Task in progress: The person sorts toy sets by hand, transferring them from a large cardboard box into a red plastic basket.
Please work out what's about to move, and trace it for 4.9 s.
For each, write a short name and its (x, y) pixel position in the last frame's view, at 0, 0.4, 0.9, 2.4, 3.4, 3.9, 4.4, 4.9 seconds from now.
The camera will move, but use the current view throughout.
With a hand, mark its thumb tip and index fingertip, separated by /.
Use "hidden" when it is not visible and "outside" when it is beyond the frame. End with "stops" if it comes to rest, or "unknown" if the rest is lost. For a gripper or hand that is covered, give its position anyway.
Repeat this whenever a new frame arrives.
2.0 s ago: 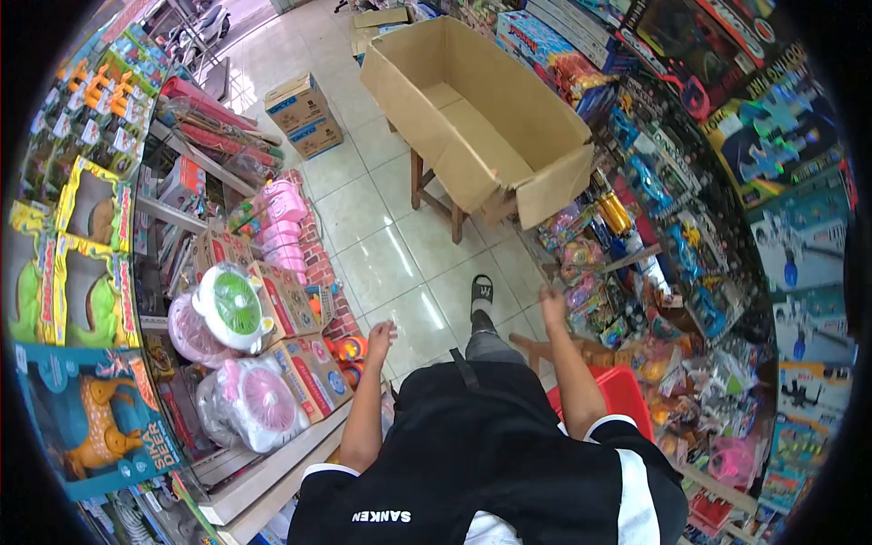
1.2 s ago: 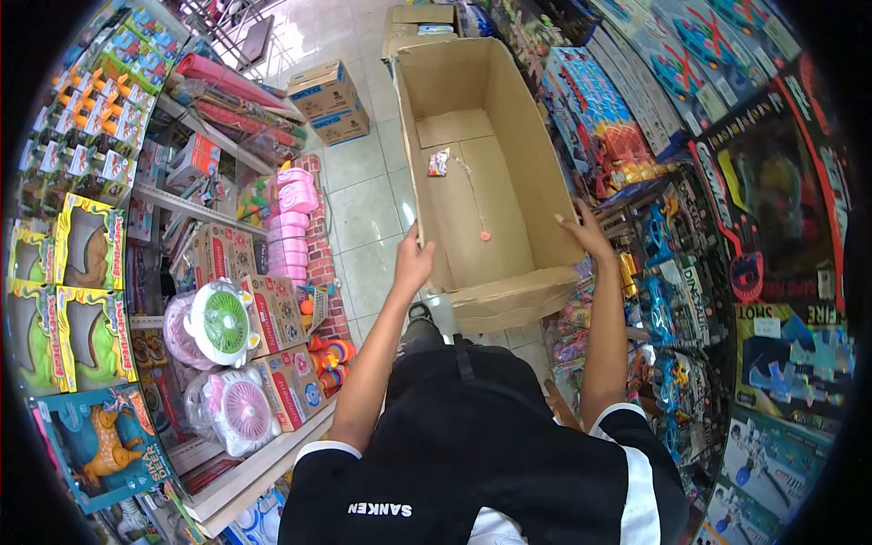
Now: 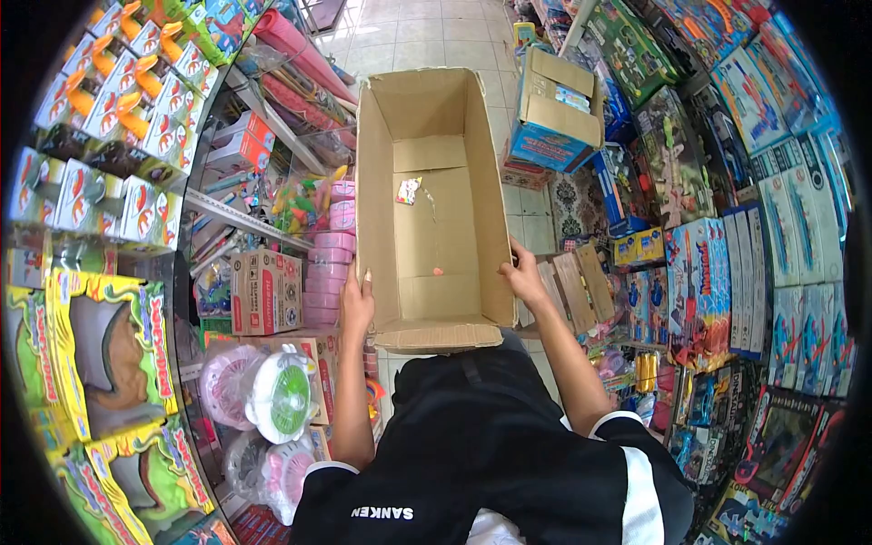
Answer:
large brown cardboard box: (432, 211) (418, 136) (409, 93) (400, 75) stops
blue Le Minerale cardboard box: (557, 110) (557, 110) (557, 110) (557, 110) (559, 100) (554, 136) (541, 171) (576, 276)
left hand: (366, 274)/(356, 258) (359, 178)/(350, 165) (356, 108)/(349, 101) (394, 229)/(395, 235) (527, 91)/(516, 104) (512, 108)/(496, 124) (501, 129)/(488, 142) (557, 216)/(537, 225)
right hand: (503, 268)/(502, 233) (484, 171)/(483, 143) (454, 87)/(461, 80) (537, 216)/(540, 218) (596, 124)/(596, 134) (590, 172)/(587, 185) (562, 232)/(554, 244) (574, 339)/(560, 347)

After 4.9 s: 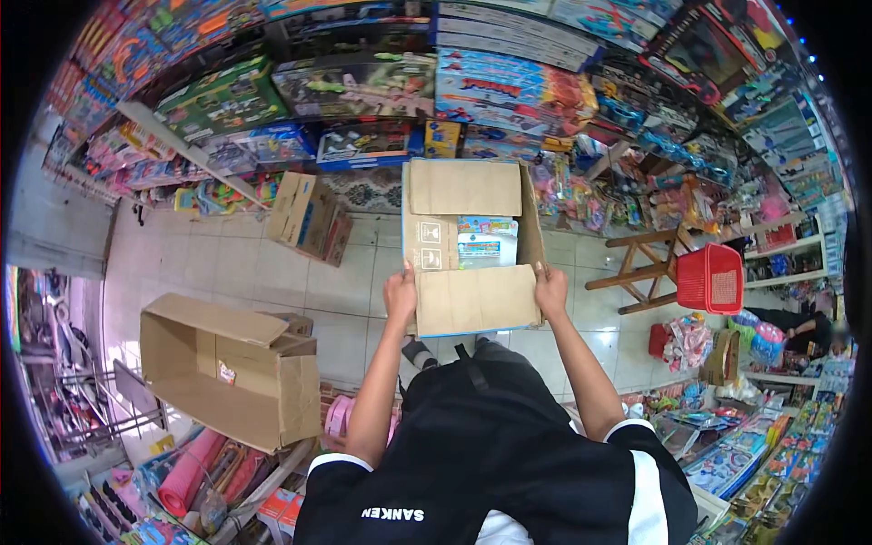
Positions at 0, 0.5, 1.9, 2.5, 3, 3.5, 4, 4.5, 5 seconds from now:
blue Le Minerale cardboard box: (471, 247) (495, 228) (507, 247) (506, 228) (499, 223) (523, 202) (514, 211) (502, 223) (483, 234)
left hand: (408, 261)/(411, 278) (450, 238)/(442, 247) (473, 327)/(469, 315) (522, 226)/(507, 219) (520, 202)/(502, 198) (546, 156)/(532, 141) (537, 186)/(529, 171) (498, 280)/(477, 259) (413, 296)/(386, 299)
right hand: (536, 262)/(539, 273) (556, 245)/(559, 250) (566, 306)/(571, 294) (564, 202)/(558, 178) (552, 192)/(540, 168) (555, 155)/(547, 142) (546, 170)/(543, 165) (502, 235)/(494, 230) (447, 245)/(425, 228)

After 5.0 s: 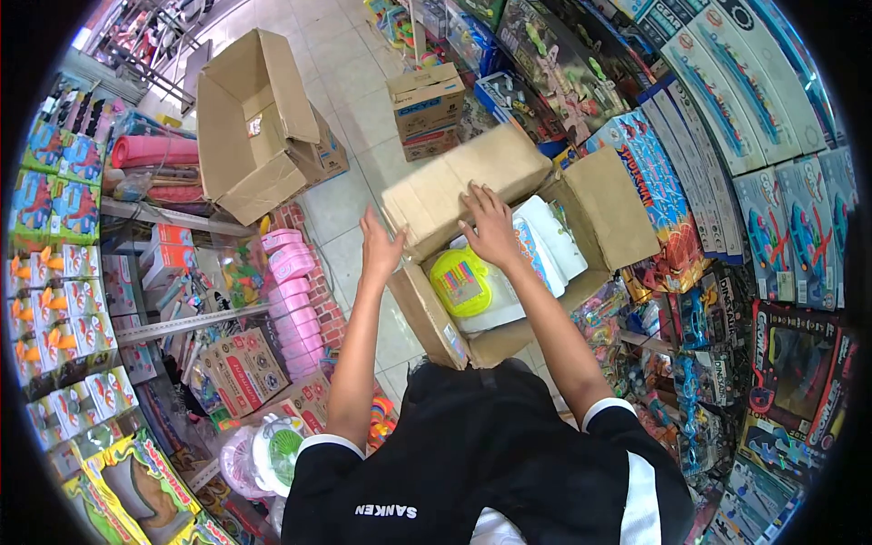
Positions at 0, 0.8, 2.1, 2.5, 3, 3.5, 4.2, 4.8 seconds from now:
yellow apple abacus in clear bag: (462, 282) (458, 275) (467, 283) (452, 303) (424, 346) (406, 382) (461, 434) (478, 493)
red apple abacus pack: hidden hidden (514, 275) (527, 306) (506, 316) (545, 483) (484, 544) outside
left hand: (400, 222)/(382, 200) (489, 295)/(486, 284) (514, 327)/(480, 296) (459, 347)/(451, 332) (413, 397)/(412, 381) (393, 455)/(391, 437) (471, 503)/(463, 491) (503, 536)/(503, 524)
right hand: (465, 224)/(467, 195) (515, 278)/(524, 269) (505, 297)/(510, 294) (525, 296)/(523, 292) (534, 308)/(533, 297) (574, 468)/(589, 451) (490, 534)/(486, 511) (553, 523)/(572, 502)

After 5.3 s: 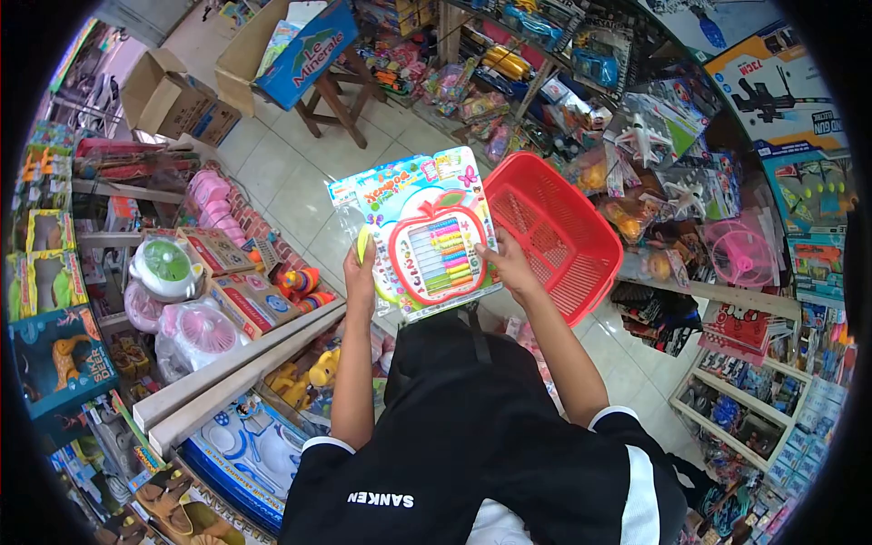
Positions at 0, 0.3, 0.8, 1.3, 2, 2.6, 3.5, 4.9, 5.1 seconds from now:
yellow apple abacus in clear bag: (371, 252) (398, 224) (406, 237) (523, 264) (526, 242) (536, 250) (494, 239) stops
red apple abacus pack: (425, 238) (516, 212) (520, 235) (541, 227) (579, 265) (579, 265) hidden hidden hidden
left hand: (373, 242)/(374, 234) (366, 217)/(369, 211) (365, 242)/(369, 236) (487, 265)/(485, 259) (518, 247)/(505, 253) (497, 248)/(499, 239) (381, 345)/(383, 343) (215, 88)/(215, 87) (230, 46)/(231, 44)
right hand: (478, 244)/(480, 236) (561, 222)/(565, 217) (546, 229)/(558, 221) (547, 237)/(556, 225) (545, 235)/(549, 214) (536, 219)/(533, 209) (427, 240)/(429, 234) (330, 37)/(332, 37) (281, 18)/(286, 14)

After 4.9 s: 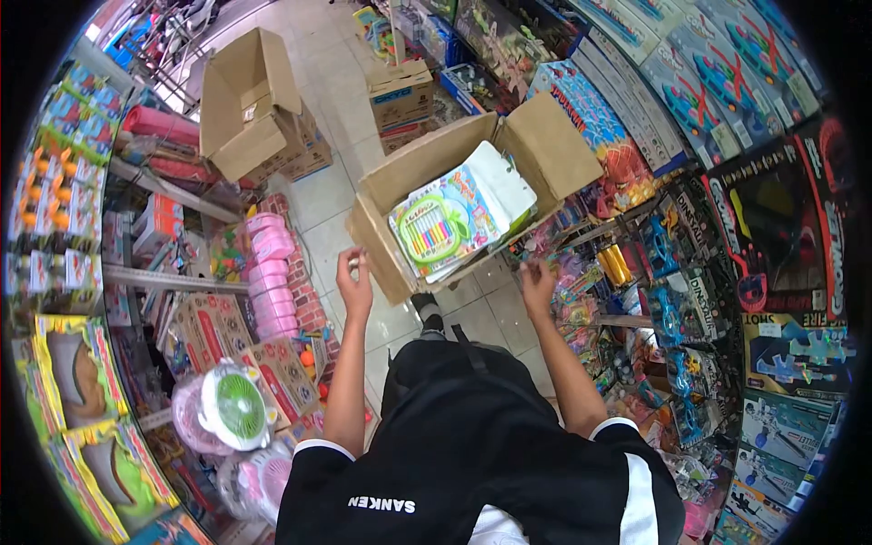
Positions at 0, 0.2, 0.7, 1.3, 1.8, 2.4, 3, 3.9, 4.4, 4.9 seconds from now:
green apple abacus pack: (441, 223) (441, 223) (436, 212) (438, 169) (364, 181) (372, 199) (415, 260) (485, 434) (478, 501) (527, 500)
green apple abacus pack: hidden hidden hidden (434, 179) (434, 179) (437, 166) (600, 315) (558, 536) outside (552, 536)
left hand: (362, 256)/(360, 249) (407, 207)/(407, 200) (418, 209)/(422, 202) (401, 187)/(390, 164) (342, 198)/(340, 193) (348, 215)/(347, 213) (391, 292)/(385, 280) (463, 460)/(456, 446) (471, 528)/(468, 515) (522, 522)/(521, 512)
right hand: (525, 266)/(526, 264) (493, 215)/(501, 210) (474, 217)/(479, 209) (481, 143)/(479, 144) (482, 182)/(493, 179) (479, 196)/(479, 180) (598, 286)/(608, 275) (558, 473)/(560, 463) (530, 503)/(538, 493) (567, 526)/(575, 511)

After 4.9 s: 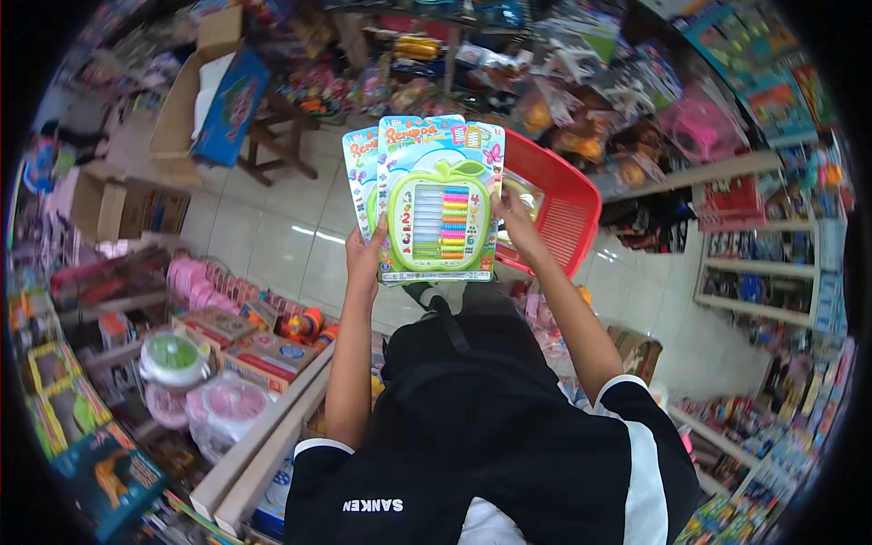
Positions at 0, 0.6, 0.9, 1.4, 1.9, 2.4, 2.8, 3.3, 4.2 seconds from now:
green apple abacus pack: (375, 198) (536, 196) (536, 202) (515, 187) (494, 195) (494, 178) hidden hidden hidden
green apple abacus pack: (439, 202) (554, 195) (550, 200) (523, 184) (497, 192) (498, 176) (495, 177) (495, 177) hidden
left hand: (386, 220)/(388, 217) (518, 207)/(516, 202) (536, 222)/(524, 211) (472, 184)/(459, 177) (466, 181)/(458, 186) (462, 171)/(451, 171) (387, 201)/(380, 198) (374, 344)/(382, 350) (315, 295)/(321, 296)
right hand: (488, 199)/(496, 185) (586, 241)/(574, 231) (575, 232)/(574, 221) (553, 209)/(553, 198) (528, 204)/(541, 207) (533, 185)/(545, 181) (588, 225)/(586, 231) (473, 256)/(477, 260) (379, 154)/(387, 163)

